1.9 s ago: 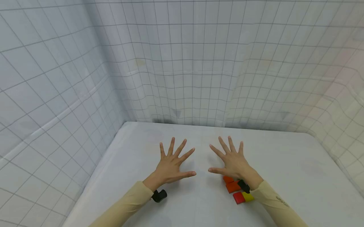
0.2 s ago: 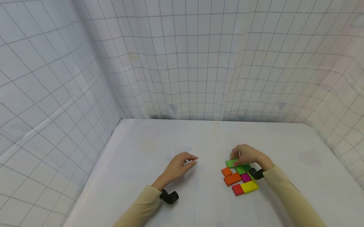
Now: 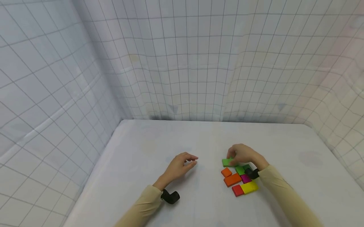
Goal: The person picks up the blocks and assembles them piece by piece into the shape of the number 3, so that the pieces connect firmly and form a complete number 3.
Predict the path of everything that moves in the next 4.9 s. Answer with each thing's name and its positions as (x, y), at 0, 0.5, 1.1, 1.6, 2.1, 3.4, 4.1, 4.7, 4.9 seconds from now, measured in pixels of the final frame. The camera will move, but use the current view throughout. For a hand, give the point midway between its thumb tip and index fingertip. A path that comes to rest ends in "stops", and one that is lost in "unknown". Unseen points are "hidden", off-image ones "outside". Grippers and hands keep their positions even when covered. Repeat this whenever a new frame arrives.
long green block: (229, 163) (214, 161) (204, 162) stops
orange square block: (226, 172) (226, 172) (226, 172) (226, 172) (226, 172) (224, 169) (214, 163) stops
right hand: (222, 162) (208, 160) (197, 161) (195, 163) (200, 159) (217, 171) (207, 164) stops

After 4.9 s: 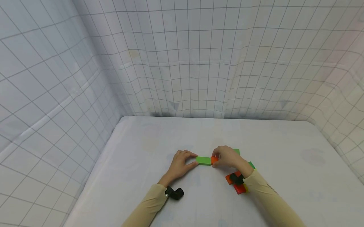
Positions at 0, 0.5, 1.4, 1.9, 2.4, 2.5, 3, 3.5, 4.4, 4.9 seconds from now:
green square block: (237, 151) (237, 151) (237, 151) (235, 152) (226, 152) (224, 151) (219, 153) stops
right hand: (207, 162) (207, 162) (228, 149) (228, 152) (220, 151) (218, 151) (213, 153) (213, 154) (213, 155) (224, 150)

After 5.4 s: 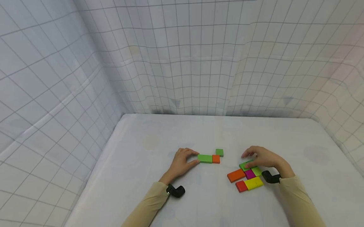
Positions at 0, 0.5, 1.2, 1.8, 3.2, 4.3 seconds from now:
green square block: (244, 166) (240, 163) (235, 161) (229, 165) (221, 168) (220, 166)
right hand: (237, 162) (234, 162) (229, 162) (222, 166) (217, 169) (216, 168)

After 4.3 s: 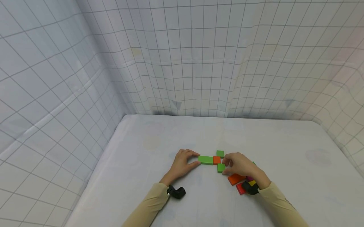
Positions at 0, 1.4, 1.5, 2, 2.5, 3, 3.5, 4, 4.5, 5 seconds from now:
long orange block: (237, 178) (239, 175) (240, 173) (242, 170) (245, 168) stops
red square block: (241, 189) (241, 189) (241, 189) (241, 189) (243, 188) (235, 185) (231, 183) (225, 180) (223, 179) (222, 178)
right hand: (217, 169) (230, 170) (231, 169) (232, 168) (235, 190) (229, 187) (227, 186) (222, 184) (219, 183) (218, 182)

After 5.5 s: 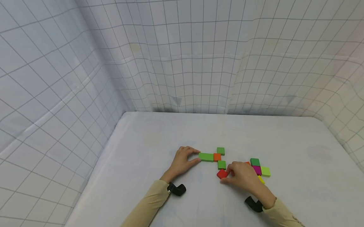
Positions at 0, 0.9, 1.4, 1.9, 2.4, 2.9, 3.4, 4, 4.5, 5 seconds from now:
long orange block: (247, 164) (243, 168) (242, 174) (240, 178) (234, 190) (227, 192) (214, 189) (209, 183) (208, 180) (209, 178)
long yellow block: (260, 180) (260, 180) (251, 186) (252, 190) (254, 186) (255, 183) stops
right hand: (218, 179) (234, 169) (234, 175) (236, 181) (232, 190) (229, 192) (216, 192) (210, 185) (209, 182) (209, 179)

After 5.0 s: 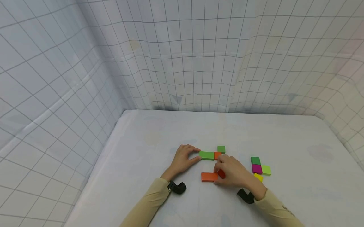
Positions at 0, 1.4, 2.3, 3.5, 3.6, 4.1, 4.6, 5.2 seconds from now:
dark green square block: (255, 161) hidden (254, 160) (232, 190) (229, 193) (208, 194) (197, 183) (196, 179)
right hand: (209, 179) (238, 166) (247, 161) (226, 192) (223, 195) (204, 195) (192, 185) (190, 179)

